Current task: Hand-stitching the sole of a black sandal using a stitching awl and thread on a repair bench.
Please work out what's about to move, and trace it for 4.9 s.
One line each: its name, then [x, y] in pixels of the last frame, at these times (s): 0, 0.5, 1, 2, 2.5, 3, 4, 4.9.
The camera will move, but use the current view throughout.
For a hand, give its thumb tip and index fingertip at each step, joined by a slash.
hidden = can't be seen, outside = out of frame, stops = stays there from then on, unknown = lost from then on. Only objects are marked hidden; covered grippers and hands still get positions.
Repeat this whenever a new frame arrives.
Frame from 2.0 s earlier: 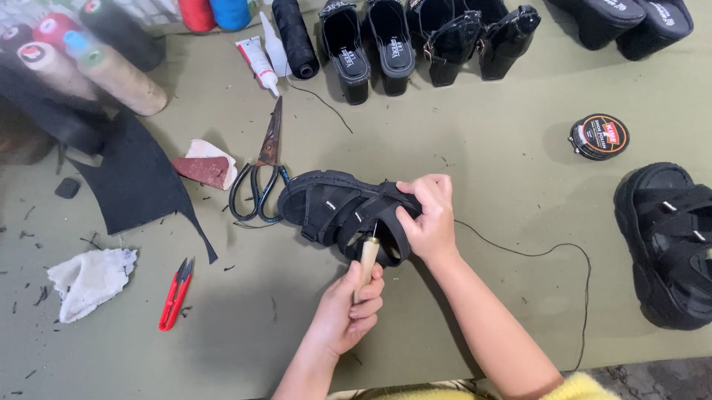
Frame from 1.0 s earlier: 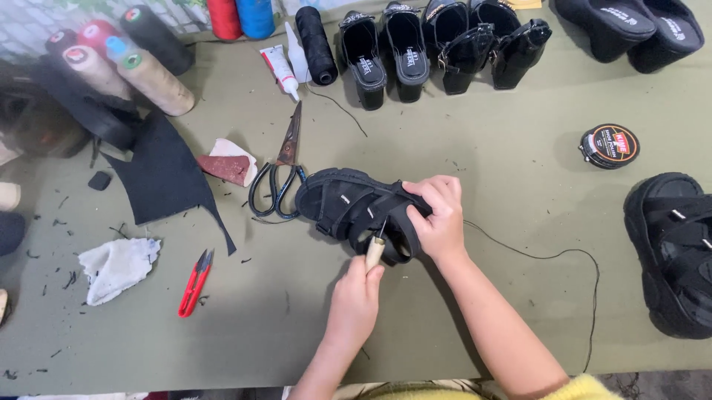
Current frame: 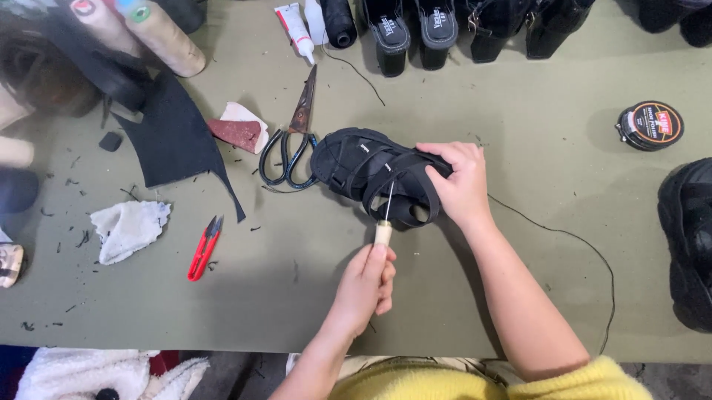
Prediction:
wooden-handled stitching awl: [384, 231] [381, 207] [383, 202] [373, 201] [372, 199] [371, 200] [355, 204] [266, 166]
left hand: [381, 247]/[393, 261] [378, 217]/[395, 233] [378, 213]/[381, 232] [370, 215]/[361, 219] [369, 212]/[358, 214] [367, 215]/[357, 215] [348, 224]/[358, 212] [293, 178]/[284, 148]
right hand: [429, 166]/[417, 151] [432, 163]/[425, 153] [431, 164]/[426, 153] [431, 167]/[425, 152] [432, 166]/[425, 152] [431, 166]/[424, 152] [433, 165]/[425, 151] [431, 177]/[424, 166]

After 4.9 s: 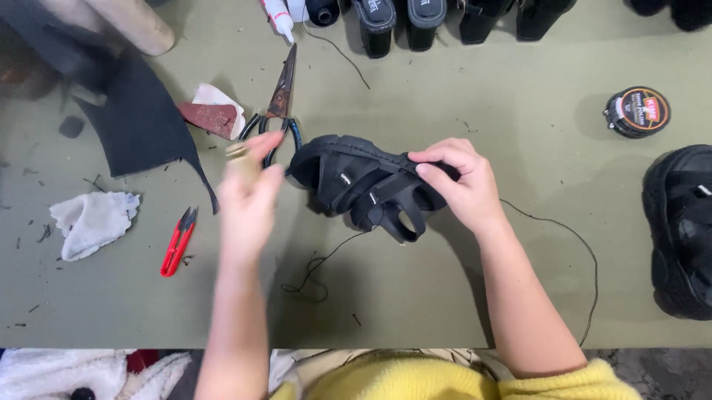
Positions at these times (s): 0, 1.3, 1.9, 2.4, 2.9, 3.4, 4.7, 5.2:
black strappy sandal: [370, 180] [365, 184] [368, 186] [372, 185] [385, 180] [385, 183] stops
wooden-handled stitching awl: [241, 159] [305, 156] [306, 157] [308, 158] [313, 155] [313, 158] [313, 159] [316, 165]
long black stitching thread: [570, 230] [439, 161] [422, 164] [414, 173] [473, 159] [483, 204] [538, 233] [538, 230]
left hand: [272, 172]/[262, 139] [321, 162]/[320, 133] [323, 163]/[324, 134] [327, 160]/[331, 137] [333, 155]/[338, 133] [330, 156]/[339, 144] [332, 159]/[336, 140] [334, 160]/[338, 140]
right hand: [421, 170]/[414, 158] [419, 168]/[417, 162] [398, 166]/[423, 184] [408, 141]/[408, 171] [504, 109]/[489, 147] [457, 170]/[469, 179] [411, 167]/[423, 191] [426, 160]/[436, 187]

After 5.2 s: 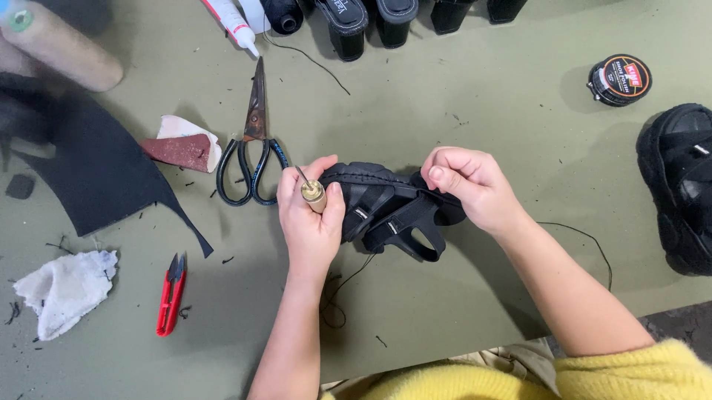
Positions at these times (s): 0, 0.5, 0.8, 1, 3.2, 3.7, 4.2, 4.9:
wooden-handled stitching awl: [314, 193] [309, 190] [307, 188] [307, 190] [307, 193] [306, 195] [303, 193] [320, 261]
long black stitching thread: [562, 226] [564, 225] [571, 227] [590, 185] stops
left hand: [333, 185]/[333, 163] [329, 186]/[329, 164] [328, 185]/[328, 164] [328, 185]/[329, 165] [329, 191]/[328, 168] [328, 192]/[329, 168] [326, 188]/[328, 165] [340, 253]/[331, 227]
right hand: [431, 169]/[446, 196] [447, 149]/[459, 179] [467, 153]/[453, 142] [477, 156]/[474, 128] unknown

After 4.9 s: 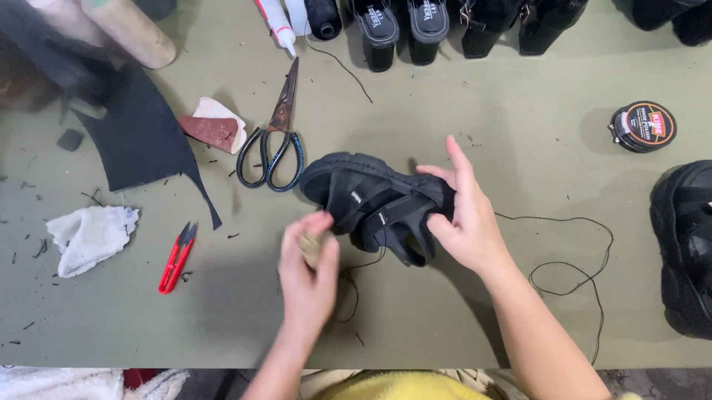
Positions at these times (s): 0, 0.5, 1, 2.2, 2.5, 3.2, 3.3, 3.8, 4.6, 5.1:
black strappy sandal: [379, 201] [383, 201] [383, 202] [378, 207] [378, 208] [378, 211] [378, 208] [377, 201] [365, 229] [375, 221]
wooden-handled stitching awl: [310, 244] [366, 277] [382, 279] [406, 332] [394, 367] [375, 289] [380, 289] [381, 286] [218, 281] [303, 233]
left hand: [330, 241]/[326, 216] [361, 280]/[361, 272] [363, 284]/[367, 265] [402, 302]/[398, 315] [396, 337]/[393, 353] [369, 288]/[377, 260] [371, 285]/[380, 261] [368, 285]/[380, 263] [245, 284]/[235, 250] [330, 232]/[325, 197]
right hand: [442, 218]/[451, 138] [437, 215]/[439, 145] [440, 214]/[426, 173] [435, 211]/[420, 173] [434, 210]/[422, 173] [435, 212]/[423, 180] [434, 208]/[423, 178] [439, 206]/[424, 172] [424, 224]/[406, 207] [422, 218]/[410, 193]

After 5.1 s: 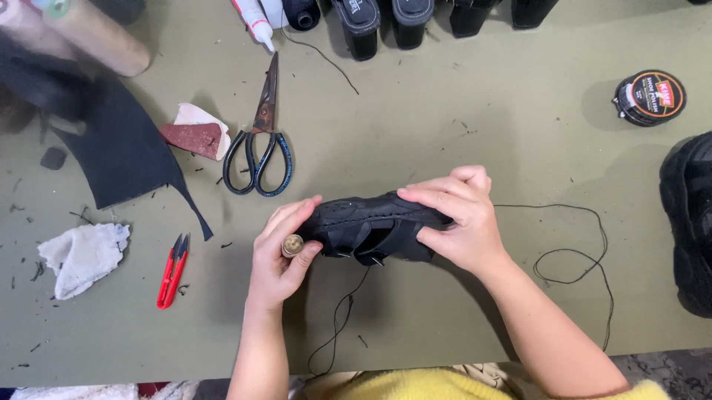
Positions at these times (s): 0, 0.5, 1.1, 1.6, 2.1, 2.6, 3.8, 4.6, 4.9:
long black stitching thread: [585, 209] [570, 203] [568, 205] [560, 224] [569, 232] [574, 235] [577, 236] [559, 222] [552, 226]
right hand: [418, 217]/[402, 194] [455, 209]/[452, 167] [450, 199]/[463, 160] [444, 199]/[457, 166] [460, 200]/[466, 155] [462, 202]/[463, 151] [459, 200]/[459, 149] [417, 199]/[409, 183] [408, 201]/[403, 189]

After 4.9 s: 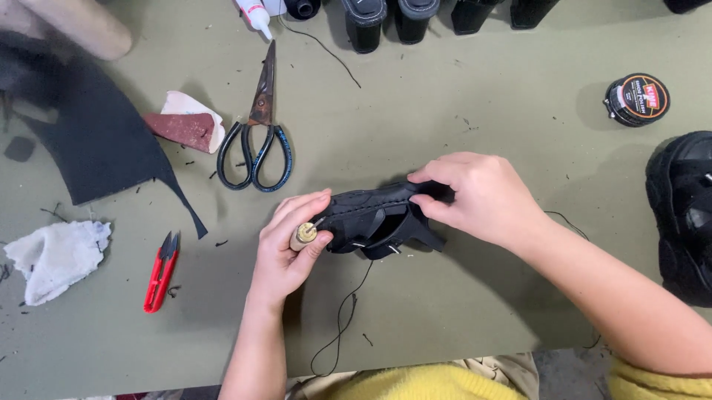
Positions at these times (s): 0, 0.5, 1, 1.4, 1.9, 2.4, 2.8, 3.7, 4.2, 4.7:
black strappy sandal: [378, 217] [374, 219] [372, 221] [373, 220] [373, 220] [380, 216] [383, 213] [376, 211] [363, 236] [365, 236]
wooden-handled stitching awl: [306, 233] [307, 234] [305, 233] [306, 232] [306, 234] [306, 231] [303, 228] [291, 217] [268, 194] [268, 194]
left hand: [331, 231]/[328, 200] [330, 232]/[328, 201] [328, 230]/[327, 200] [330, 230]/[328, 200] [331, 231]/[331, 203] [331, 229]/[329, 199] [329, 227]/[325, 195] [319, 219]/[305, 187] [285, 199]/[275, 183] [288, 198]/[275, 181]
right hand: [423, 194]/[417, 182] [418, 192]/[421, 189] [416, 191]/[420, 189] [420, 202]/[417, 202] [421, 203]/[412, 209] [418, 199]/[415, 176] [438, 192]/[426, 171] [453, 207]/[462, 181] [419, 212]/[408, 210] [447, 227]/[441, 204]

